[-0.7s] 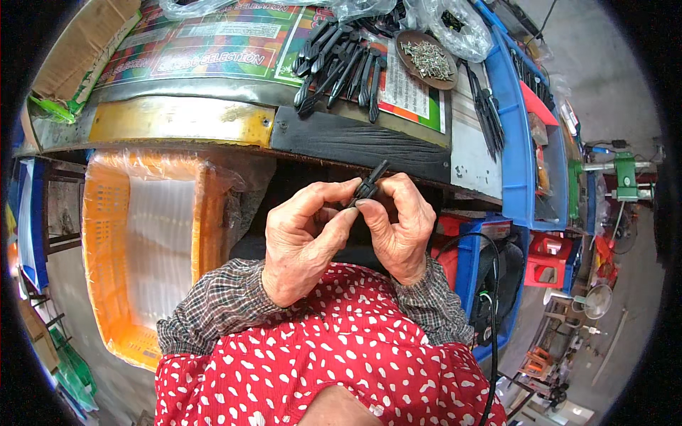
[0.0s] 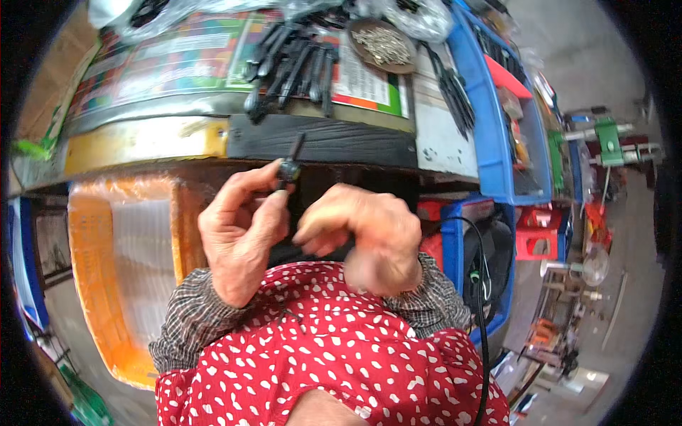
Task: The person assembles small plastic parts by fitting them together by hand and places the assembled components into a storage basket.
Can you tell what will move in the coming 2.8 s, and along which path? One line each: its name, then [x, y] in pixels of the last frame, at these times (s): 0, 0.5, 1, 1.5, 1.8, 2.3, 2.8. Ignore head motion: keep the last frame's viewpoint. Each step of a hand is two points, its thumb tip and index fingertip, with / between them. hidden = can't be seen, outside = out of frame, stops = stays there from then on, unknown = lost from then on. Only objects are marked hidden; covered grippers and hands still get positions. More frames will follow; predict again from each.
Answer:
black plastic part with round hub and stem: [288, 170] [298, 181] [299, 183] [301, 186] [317, 184] [318, 178] [311, 177]
right hand: [344, 288]/[307, 243] [504, 392]/[435, 366] outside [471, 391]/[302, 331] [330, 207]/[357, 157] [306, 194]/[330, 170] [302, 184]/[321, 179]

